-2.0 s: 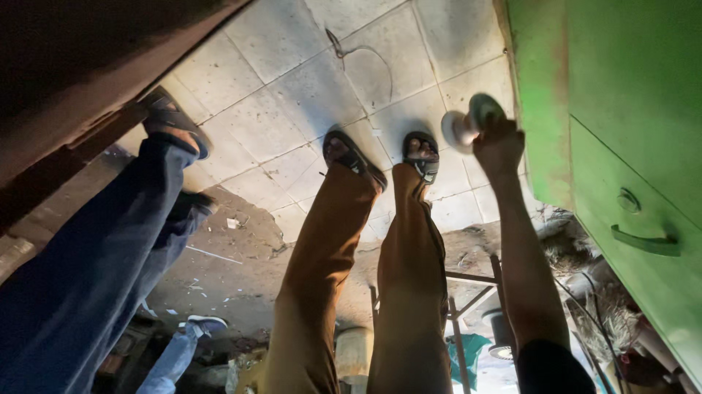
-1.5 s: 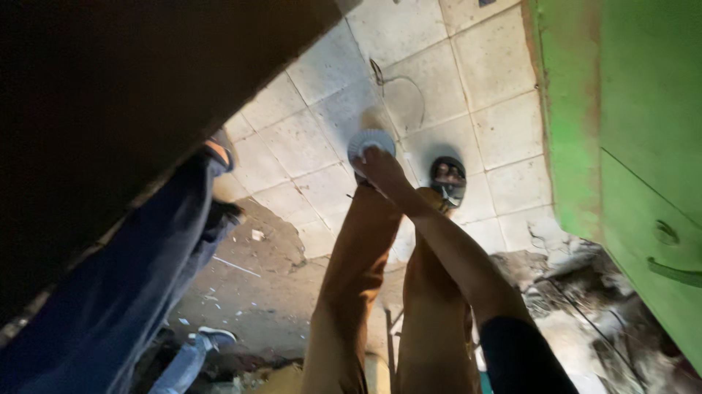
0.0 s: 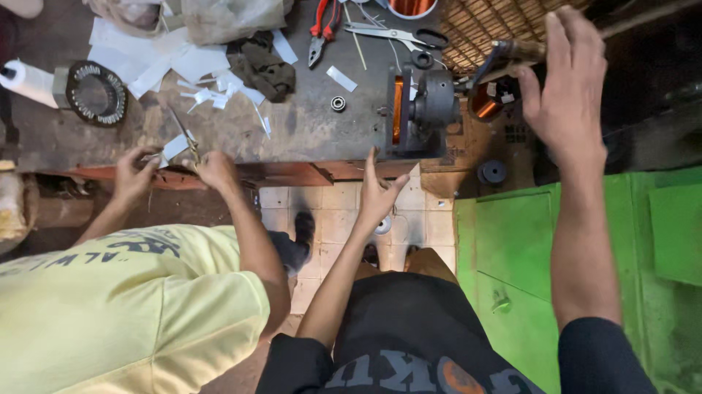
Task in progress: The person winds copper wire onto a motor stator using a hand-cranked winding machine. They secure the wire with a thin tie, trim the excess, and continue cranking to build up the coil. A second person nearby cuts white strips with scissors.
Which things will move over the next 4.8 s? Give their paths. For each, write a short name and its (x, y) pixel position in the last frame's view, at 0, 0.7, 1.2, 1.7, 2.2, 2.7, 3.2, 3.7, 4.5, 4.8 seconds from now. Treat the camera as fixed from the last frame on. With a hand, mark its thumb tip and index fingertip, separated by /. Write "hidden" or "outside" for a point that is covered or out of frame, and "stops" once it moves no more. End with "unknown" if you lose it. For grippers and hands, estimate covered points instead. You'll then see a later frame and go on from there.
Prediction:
hand-cranked coil winding machine: (433, 104) (436, 91) (423, 71) (408, 91) (424, 97) (427, 87) (429, 90) (432, 88) (440, 80) (437, 81)
left hand: (404, 180)/(372, 150) (387, 166)/(397, 166) (393, 189)/(399, 185) (386, 203)/(391, 200) (388, 189)/(397, 188) (390, 187)/(398, 187) (395, 187)/(369, 149) (402, 155)/(400, 134) (394, 158)/(401, 163) (394, 158)/(400, 165)
right hand: (527, 78)/(550, 32) (510, 54)/(524, 39) (398, 125)/(398, 76) (397, 79)/(398, 43) (396, 68)/(400, 50) (499, 56)/(509, 32) (505, 58)/(512, 38) (508, 62)/(518, 41) (513, 72)/(524, 56) (506, 97)/(517, 75)

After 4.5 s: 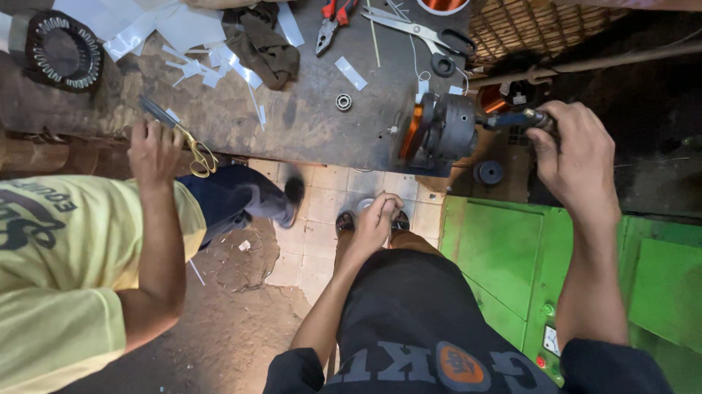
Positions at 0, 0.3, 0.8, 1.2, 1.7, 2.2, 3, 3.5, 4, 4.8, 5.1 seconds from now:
hand-cranked coil winding machine: (450, 128) (446, 129) (444, 128) (449, 134) (451, 142) (451, 142) (448, 143) (450, 148) (447, 151) stops
left hand: (393, 200)/(399, 204) (392, 201)/(398, 207) (392, 206)/(398, 213) (395, 208)/(400, 214) (396, 218)/(400, 224) (395, 218)/(399, 223) (393, 218)/(397, 224) (393, 221)/(398, 226) (391, 222)/(396, 227) stops
right hand: (532, 130)/(546, 115) (522, 154)/(536, 133) (503, 196)/(508, 171) (491, 210)/(495, 189) (482, 211)/(489, 196) (474, 197)/(483, 186) (478, 162)/(485, 158) (489, 130)/(489, 120) (504, 107)/(505, 94) (541, 109)/(543, 91) (546, 125)/(549, 107)

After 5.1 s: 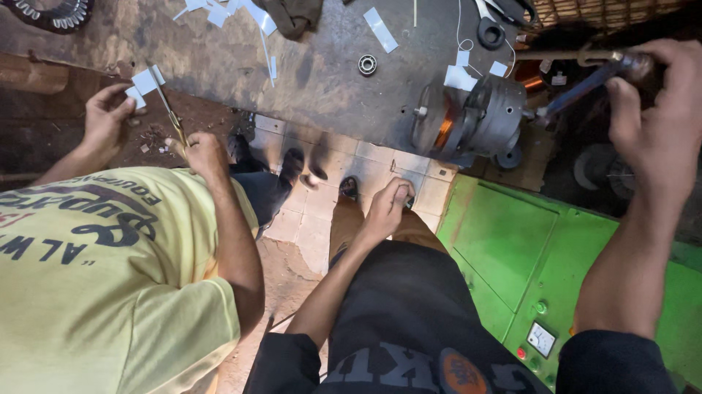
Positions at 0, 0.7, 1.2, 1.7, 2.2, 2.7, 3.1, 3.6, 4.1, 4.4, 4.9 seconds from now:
hand-cranked coil winding machine: (488, 117) (484, 121) (479, 125) (486, 125) (484, 126) (480, 134) (489, 137) (487, 140) (491, 129) (485, 131) (497, 135)
left hand: (406, 187)/(410, 192) (407, 188)/(412, 192) (408, 189)/(414, 191) (409, 188)/(415, 191) (411, 189)/(417, 190) (411, 193)/(417, 195) (414, 194)/(420, 195) (414, 201)/(418, 205) stops
right hand: (627, 100)/(641, 77) (599, 159)/(613, 145) (552, 186)/(565, 176) (529, 208)/(536, 190) (509, 212)/(518, 200) (501, 209)/(508, 196) (499, 211)/(511, 201) (497, 207)/(516, 202) (511, 186)/(522, 183) (520, 169)/(523, 169) (521, 160)/(520, 160)

